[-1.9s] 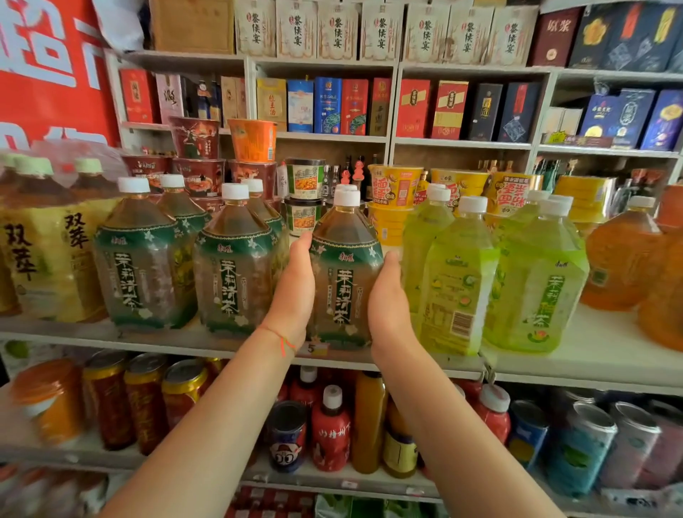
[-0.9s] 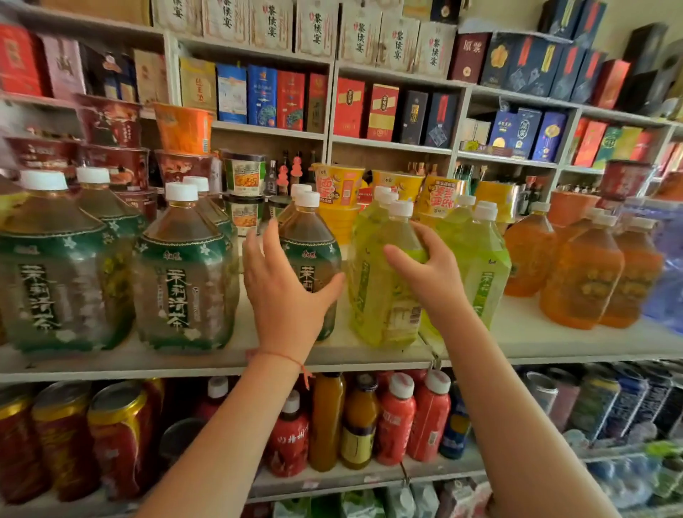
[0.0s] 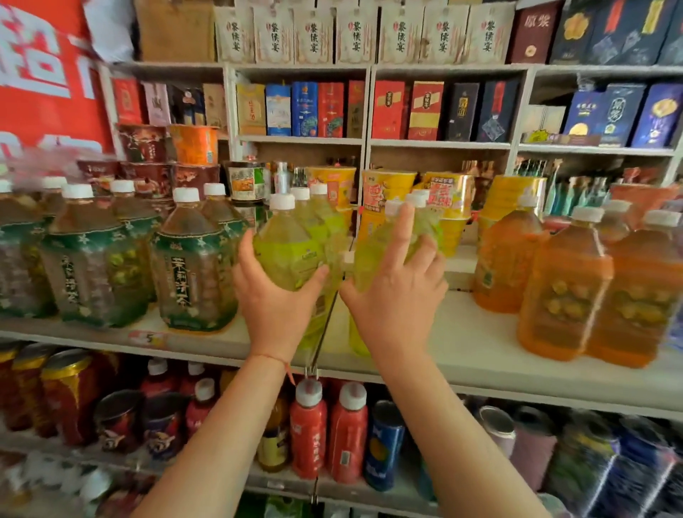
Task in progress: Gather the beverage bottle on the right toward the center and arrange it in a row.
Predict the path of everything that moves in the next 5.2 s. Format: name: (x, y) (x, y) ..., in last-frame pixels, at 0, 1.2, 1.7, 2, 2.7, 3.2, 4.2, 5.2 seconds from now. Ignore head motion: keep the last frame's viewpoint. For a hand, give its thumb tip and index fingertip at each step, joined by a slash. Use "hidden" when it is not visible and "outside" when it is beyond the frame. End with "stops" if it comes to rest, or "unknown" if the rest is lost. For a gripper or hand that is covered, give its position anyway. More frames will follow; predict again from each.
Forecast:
lime green tea bottle: (288, 269) (355, 279) (401, 273) (416, 283) (416, 283) (416, 283) (416, 283) (405, 285)
lime green tea bottle: (315, 230) (315, 230) (315, 230) (306, 251) (366, 253) (361, 258) stops
lime green tea bottle: (331, 226) (331, 226) (331, 226) (331, 226) (321, 243) (324, 240) (309, 257) (307, 248)
lime green tea bottle: (382, 278) (508, 294) stops
left hand: (326, 266)/(253, 227) (390, 272)/(326, 229) (400, 276)/(386, 236) (302, 253)/(282, 224) (329, 289)/(348, 273) (301, 222)/(319, 233) (305, 271)/(290, 254) (309, 263)/(281, 230)
right hand: (342, 276)/(411, 209) (409, 287)/(403, 270) (395, 244)/(430, 201) (348, 262)/(342, 228) (336, 263)/(335, 245) (298, 254)/(337, 240) (311, 286)/(318, 266) (374, 247)/(425, 210)

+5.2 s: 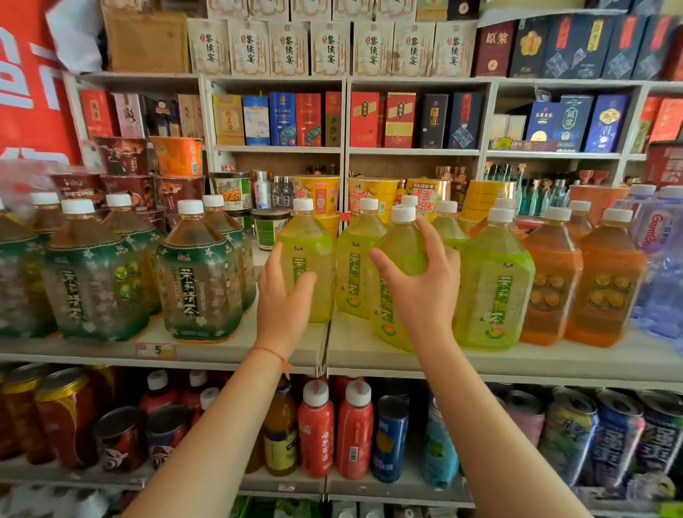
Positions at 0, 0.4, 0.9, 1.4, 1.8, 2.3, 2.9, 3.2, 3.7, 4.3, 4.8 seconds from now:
lime green tea bottle: (403, 282) (350, 285) (297, 285) (295, 284) (280, 283) stops
lime green tea bottle: (359, 262) (359, 262) (359, 262) (359, 262) (359, 262) (364, 246) (373, 261) (395, 249) stops
lime green tea bottle: (493, 285) (493, 285) (493, 285) (493, 285) (493, 285) (493, 285) (493, 285) (479, 284) (436, 285) (373, 284) (369, 282)
left hand: (311, 266)/(281, 237) (282, 255)/(284, 235) (269, 247)/(282, 243) (283, 255)/(291, 246) (265, 255)/(272, 248) (367, 282)/(366, 246) (387, 276)/(341, 244) (477, 268)/(458, 243) (429, 264)/(403, 245) (355, 237)/(353, 238) (340, 242)/(344, 237)
right hand: (374, 248)/(417, 213) (328, 251)/(362, 213) (279, 248)/(304, 223) (324, 246)/(334, 238) (314, 244)/(310, 236) (352, 253)/(380, 217) (443, 227)/(438, 198) (479, 233)/(484, 241) (444, 274)/(456, 250) (364, 281)/(394, 251) (360, 281)/(388, 257)

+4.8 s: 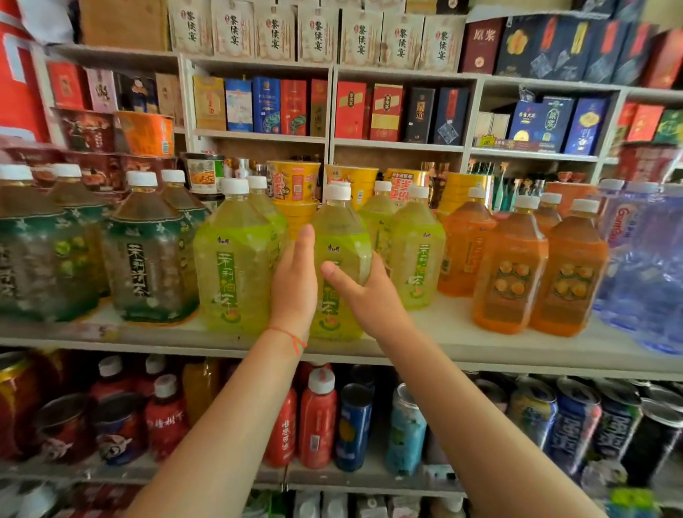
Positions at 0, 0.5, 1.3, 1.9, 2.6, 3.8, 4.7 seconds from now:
lime green tea bottle: (412, 252) (412, 252) (446, 246) (453, 249) (453, 249) (451, 259) (457, 262)
lime green tea bottle: (377, 224) (377, 224) (394, 236) (398, 244) (422, 257) (469, 244) (505, 234)
left hand: (303, 222)/(311, 219) (377, 238)/(355, 195) (403, 238)/(400, 240) (388, 216)/(376, 218) (421, 272)/(376, 228) (432, 278)/(413, 214) (429, 250)/(388, 214)
right hand: (319, 262)/(358, 243) (401, 222)/(448, 188) (429, 236)/(434, 207) (364, 212)/(367, 205) (391, 216)/(403, 208) (444, 194)/(451, 189) (438, 198)/(431, 197)

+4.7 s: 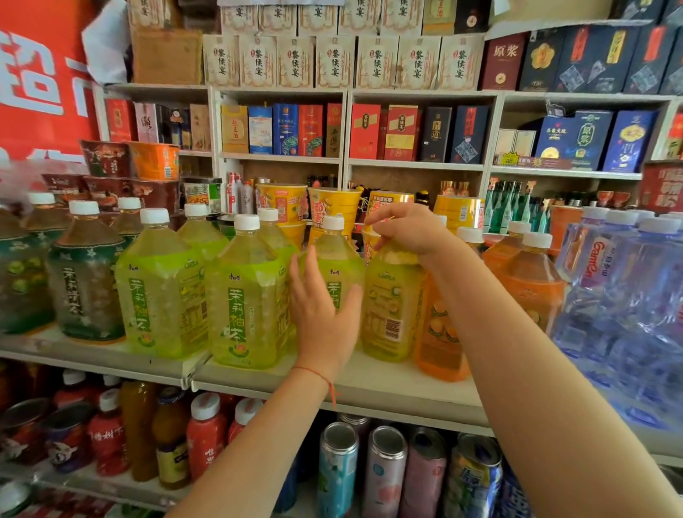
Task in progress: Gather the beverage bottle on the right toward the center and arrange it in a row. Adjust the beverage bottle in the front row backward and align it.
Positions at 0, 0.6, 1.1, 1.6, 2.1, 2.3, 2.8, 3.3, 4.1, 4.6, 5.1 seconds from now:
lime green tea bottle: (393, 294) (377, 315) (359, 315) (348, 310) (341, 310) (340, 310) (334, 309) (328, 311) stops
lime green tea bottle: (332, 278) (364, 263) stops
orange tea bottle: (446, 320) (446, 320) (446, 320) (446, 320) (446, 320) (446, 320) (446, 320) (446, 320) (427, 300) (427, 308) (427, 308)
orange tea bottle: (528, 294) (528, 294) (528, 294) (528, 294) (528, 294) (528, 294) (528, 294) (528, 294) (533, 313) (499, 313) (495, 313)
orange tea bottle: (505, 251) (505, 251) (505, 251) (505, 251) (505, 251) (505, 251) (505, 251) (505, 251) (505, 251) (505, 251) (509, 279)
left hand: (354, 281)/(313, 243) (331, 259)/(318, 234) (333, 262)/(321, 240) (354, 277)/(335, 255) (325, 254)/(335, 257) (323, 264)/(331, 262) (319, 267)/(302, 249) (453, 301)/(436, 261) (439, 302)/(399, 248) (533, 290)/(487, 240) (526, 290)/(470, 235)
right hand: (377, 226)/(368, 225) (359, 200)/(357, 221) (355, 232)/(375, 238) (323, 320)/(377, 276) (315, 321)/(360, 300) (309, 322)/(357, 301) (321, 301)/(356, 286) (494, 298)/(564, 265) (490, 313)/(551, 272) (489, 325)/(479, 297) (490, 272)/(547, 255)

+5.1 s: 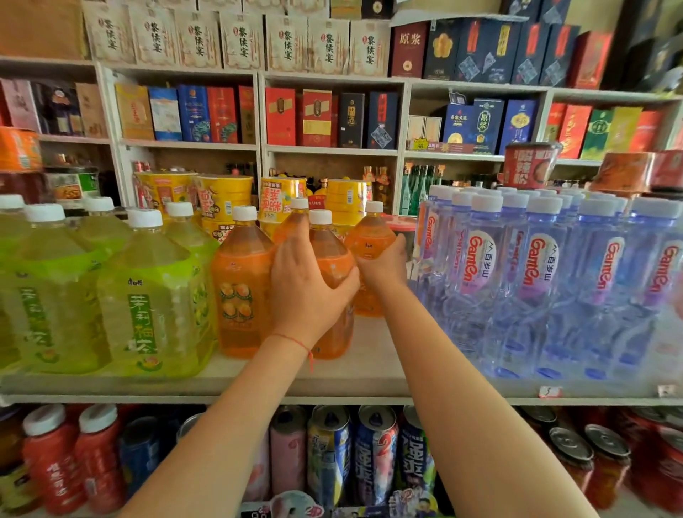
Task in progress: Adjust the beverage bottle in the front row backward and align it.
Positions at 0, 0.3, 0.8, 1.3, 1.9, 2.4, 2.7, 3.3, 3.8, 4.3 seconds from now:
orange tea bottle: (244, 288) (244, 288) (244, 288) (244, 288) (244, 288) (244, 288) (244, 288) (269, 281) (288, 289) (332, 284)
orange tea bottle: (322, 288) (320, 287) (323, 290) (338, 304) (365, 307) (387, 310) (400, 315) (371, 312) stops
orange tea bottle: (290, 226) (290, 226) (290, 226) (290, 226) (290, 226) (290, 226) (290, 226) (290, 226) (290, 226) (291, 257)
orange tea bottle: (370, 256) (364, 259) (380, 278) (360, 259) stops
left hand: (357, 265)/(304, 215) (355, 264)/(301, 215) (357, 262)/(302, 212) (368, 294)/(327, 262) (333, 255)/(370, 271) (347, 261)/(387, 274) (372, 288)/(376, 284) (264, 284)/(244, 258) (272, 280)/(268, 253) (290, 267)/(314, 263)
right hand: (347, 250)/(401, 231) (341, 251)/(394, 244) (360, 275)/(413, 250) (368, 282)/(384, 254) (403, 268)/(387, 271) (436, 274)/(408, 277) (385, 284)/(400, 241) (277, 258)/(293, 256) (268, 279)/(320, 252) (309, 296)/(307, 250)

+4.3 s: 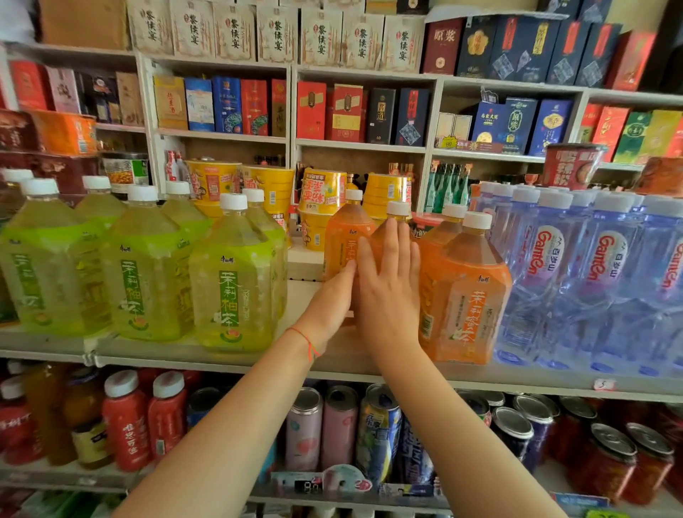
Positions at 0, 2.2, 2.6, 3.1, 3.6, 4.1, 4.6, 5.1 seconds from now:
orange tea bottle: (393, 272) (396, 278) (389, 279) (381, 292) (356, 291) (353, 287) (347, 288) (347, 288)
orange tea bottle: (347, 246) (328, 265) (328, 264) (333, 245) stops
left hand: (355, 254)/(374, 252) (341, 275)/(314, 260) (341, 279)/(305, 250) (332, 262)/(328, 252) (323, 250)/(339, 259) (313, 257)/(354, 269) (318, 256)/(342, 272) (319, 258)/(347, 275)
right hand: (368, 283)/(370, 239) (375, 223)/(377, 202) (381, 209)/(398, 209) (368, 214)/(381, 220) (347, 202)/(368, 219) (377, 244)/(380, 257) (390, 253)/(352, 267) (389, 253)/(352, 267)

